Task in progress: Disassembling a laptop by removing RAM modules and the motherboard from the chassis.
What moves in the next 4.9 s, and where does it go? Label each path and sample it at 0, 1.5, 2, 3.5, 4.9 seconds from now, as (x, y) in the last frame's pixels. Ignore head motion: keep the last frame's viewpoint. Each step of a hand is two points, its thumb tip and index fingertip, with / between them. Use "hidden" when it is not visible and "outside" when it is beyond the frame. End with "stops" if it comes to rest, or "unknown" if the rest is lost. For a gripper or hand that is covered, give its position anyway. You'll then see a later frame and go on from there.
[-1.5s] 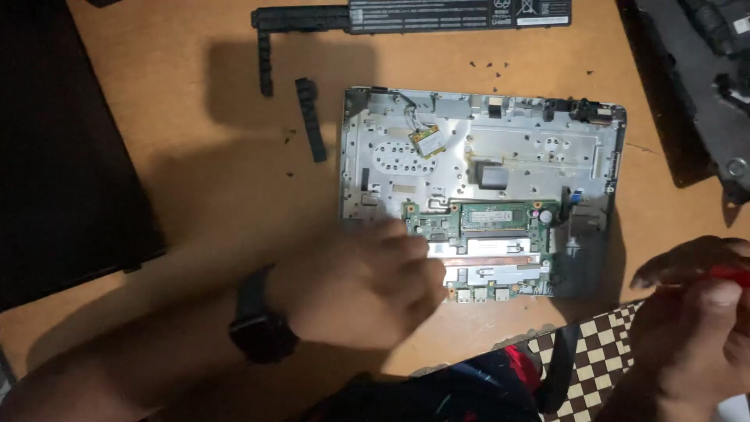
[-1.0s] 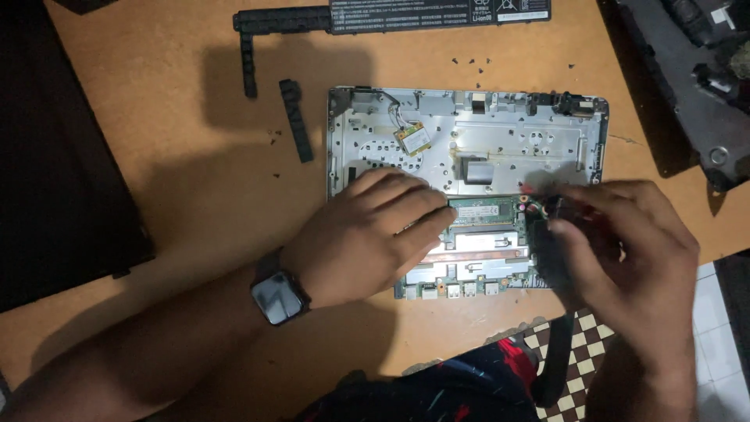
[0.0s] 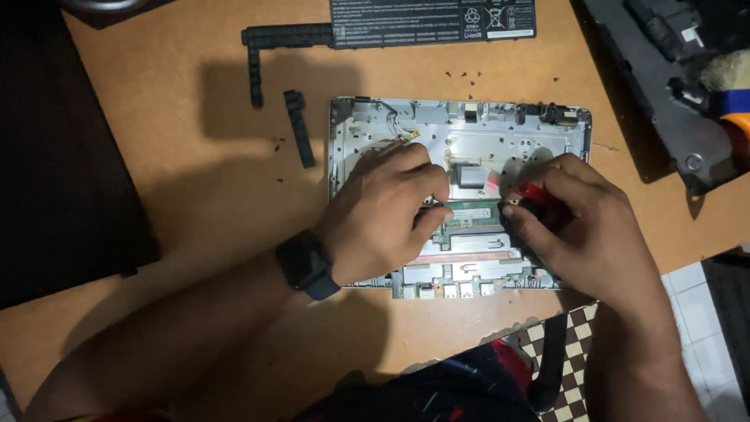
green RAM module: (475, 215) (485, 225) (493, 226) (528, 203) (494, 263)
red-handled screwdriver: (531, 191) (569, 215) (596, 227) (622, 220) (545, 298)
green motherboard with copper heat pipe: (466, 247) (467, 255) (473, 258) (464, 244) (492, 258)
left hand: (447, 211)/(432, 207) (454, 221)/(453, 214) (460, 214)/(460, 199) (444, 200)/(441, 204) (465, 197)/(452, 229)
right hand: (511, 211)/(513, 193) (527, 221)/(529, 213) (538, 221)/(537, 207) (565, 203)/(574, 199) (487, 286)/(499, 295)

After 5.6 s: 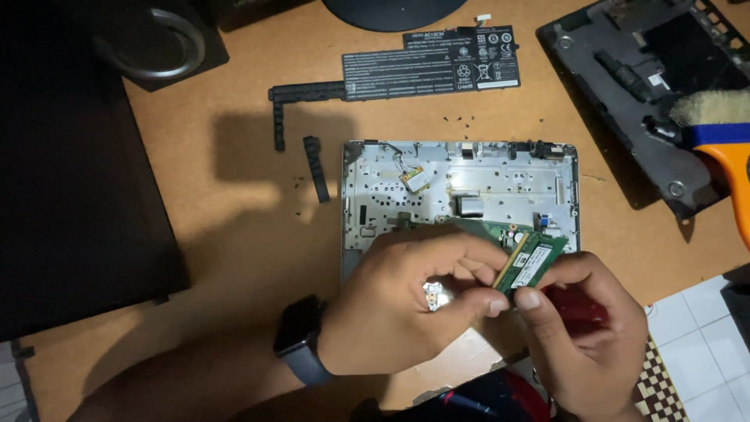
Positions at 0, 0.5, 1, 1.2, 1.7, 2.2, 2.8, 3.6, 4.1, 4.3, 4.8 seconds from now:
green RAM module: (529, 265) (525, 273) (537, 297) (539, 300) (535, 299) (536, 294) (544, 321) (522, 283) (520, 294) (527, 300) (532, 309)
red-handled screwdriver: (580, 312) (628, 319) (667, 342) (671, 347) (670, 345) (654, 343) (629, 344) (601, 345) (640, 331) (659, 339) (668, 347)
left hand: (497, 300)/(511, 276) (502, 301)/(503, 272) (512, 314)/(519, 270) (516, 317)/(521, 273) (511, 318)/(519, 267) (510, 306)/(522, 275) (500, 334)/(507, 315) (482, 273)/(510, 228) (501, 298)/(522, 253) (507, 303)/(523, 267) (510, 314)/(521, 278)
right hand: (525, 289)/(534, 291) (556, 280)/(548, 266) (585, 289)/(566, 268) (588, 292)/(570, 271) (584, 292)/(581, 269) (554, 304)/(564, 282) (567, 355)/(595, 303) (533, 304)/(516, 298) (559, 288)/(546, 285) (575, 290)/(560, 284) (584, 300)/(575, 291)

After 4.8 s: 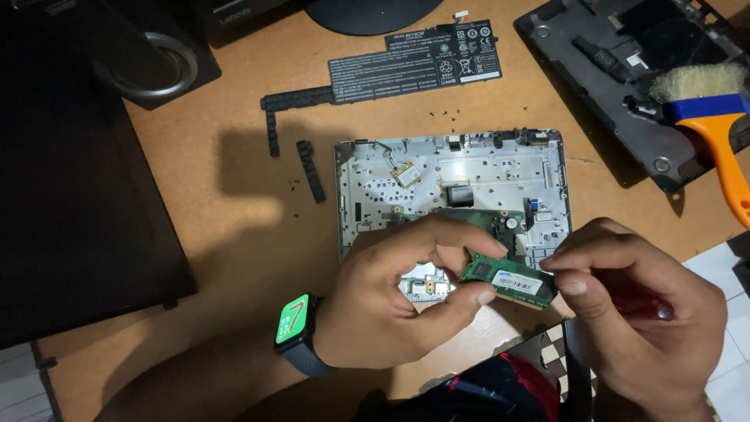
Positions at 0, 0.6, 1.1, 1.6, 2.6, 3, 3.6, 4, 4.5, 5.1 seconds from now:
green RAM module: (510, 281) (510, 283) (511, 285) (511, 286) (513, 289) (511, 282) (511, 279) (512, 286) (482, 265) (645, 214)
red-handled screwdriver: (640, 307) (637, 308) (640, 312) (642, 314) (646, 316) (644, 311) (649, 327) (651, 343) (596, 296) hidden
left hand: (487, 286)/(493, 251) (487, 291)/(495, 254) (485, 290)/(495, 254) (486, 291)/(494, 257) (488, 291)/(495, 259) (487, 288)/(494, 255) (484, 281)/(480, 271) (482, 286)/(491, 252) (464, 249)/(483, 246) (432, 231)/(407, 219)
right hand: (560, 270)/(554, 263) (557, 271)/(552, 267) (560, 275)/(552, 267) (562, 276)/(554, 268) (564, 274)/(557, 267) (564, 269)/(551, 262) (575, 276)/(556, 257) (557, 298)/(563, 270) (530, 260)/(523, 240) (654, 223)/(666, 212)

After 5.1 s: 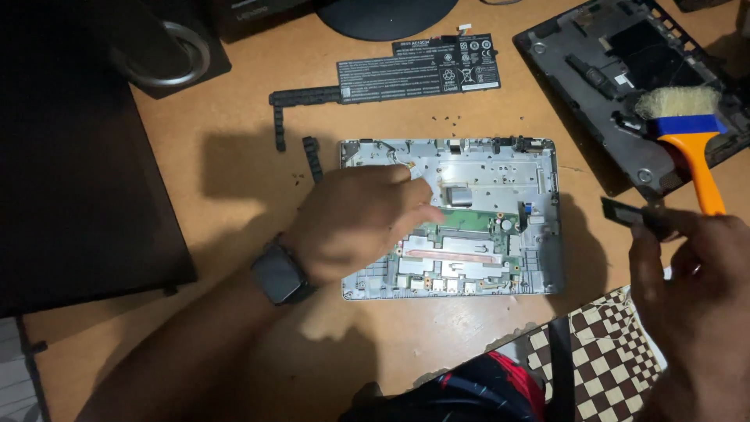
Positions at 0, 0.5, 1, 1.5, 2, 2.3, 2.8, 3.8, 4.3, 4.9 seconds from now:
green RAM module: (633, 217) (591, 233) (598, 227) stops
red-handled screwdriver: hidden hidden (663, 286) (620, 259) (582, 262) (572, 261) hidden hidden hidden hidden
left hand: (437, 225)/(414, 212) (422, 259)/(419, 211) (414, 230)/(414, 227) (478, 321)/(486, 302) (485, 291)/(498, 265) (483, 290)/(498, 266) (473, 297)/(496, 273) (475, 293)/(493, 273) (473, 298)/(495, 273) (470, 288)/(476, 286)
right hand: (641, 227)/(652, 216) (588, 272)/(599, 234) (644, 289)/(640, 271) (596, 261)/(602, 249) (566, 261)/(564, 253) (557, 259)/(553, 252) (541, 273)/(548, 259) (555, 284)/(555, 251) (528, 292)/(547, 263) (570, 276)/(536, 240)

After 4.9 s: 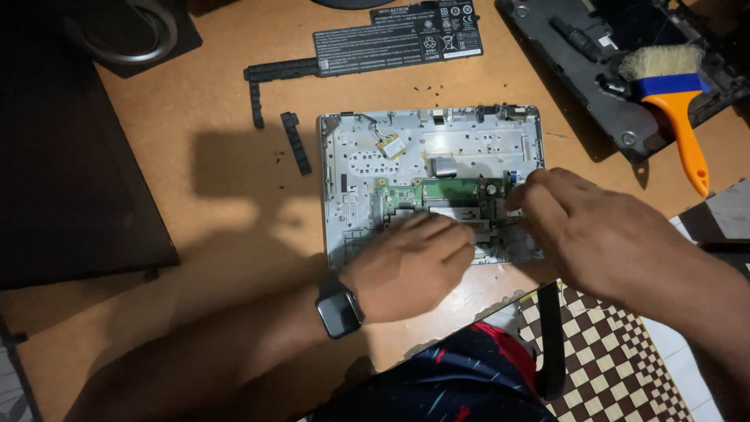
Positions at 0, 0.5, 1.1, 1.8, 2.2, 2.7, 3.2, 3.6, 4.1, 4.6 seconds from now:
red-handled screwdriver: hidden hidden (535, 222) (542, 219) (541, 215) (569, 209) (645, 210) (689, 214) (716, 224) (663, 231)
left hand: (456, 259)/(462, 257) (461, 232)/(476, 221) (503, 232)/(501, 228) (506, 223)/(508, 232) (510, 224)/(508, 226) (501, 227)/(510, 217) (509, 218)/(505, 235) (545, 225)/(560, 233) (477, 210)/(478, 201) (452, 298)/(480, 249)
right hand: (555, 243)/(522, 209) (560, 251)/(519, 225) (537, 243)/(551, 219) (557, 237)/(556, 199) (540, 229)/(553, 193) (566, 218)/(579, 188) (654, 210)/(678, 191) (696, 216)/(728, 195) outside (572, 253)/(571, 227)

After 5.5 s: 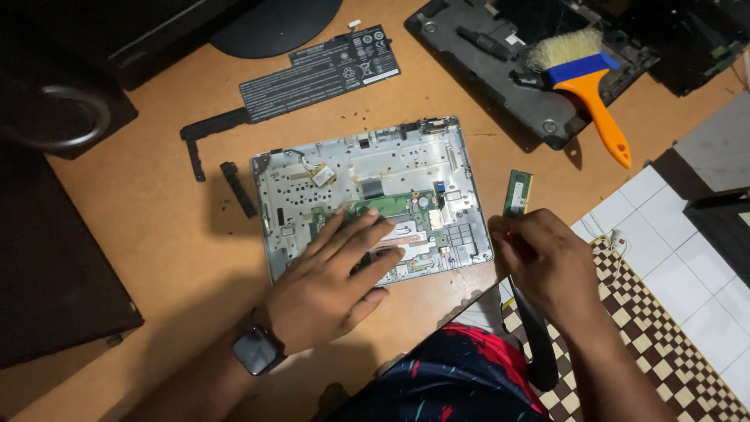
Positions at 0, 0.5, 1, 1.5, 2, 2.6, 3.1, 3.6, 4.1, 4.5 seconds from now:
red-handled screwdriver: (512, 238) (518, 241) (525, 244) (533, 247) (489, 236) (434, 222) hidden hidden hidden hidden
left hand: (386, 289)/(399, 253) (357, 273)/(369, 244) (343, 292)/(342, 231) (360, 287)/(349, 237) stops
right hand: (493, 241)/(493, 224) (510, 192)/(508, 180) (647, 236)/(614, 215) (512, 249)/(524, 219) (431, 228)/(428, 218) (415, 233)/(430, 217) (462, 239)/(434, 242) (457, 242)/(422, 238) (467, 249)/(399, 245) (467, 246)/(392, 245)

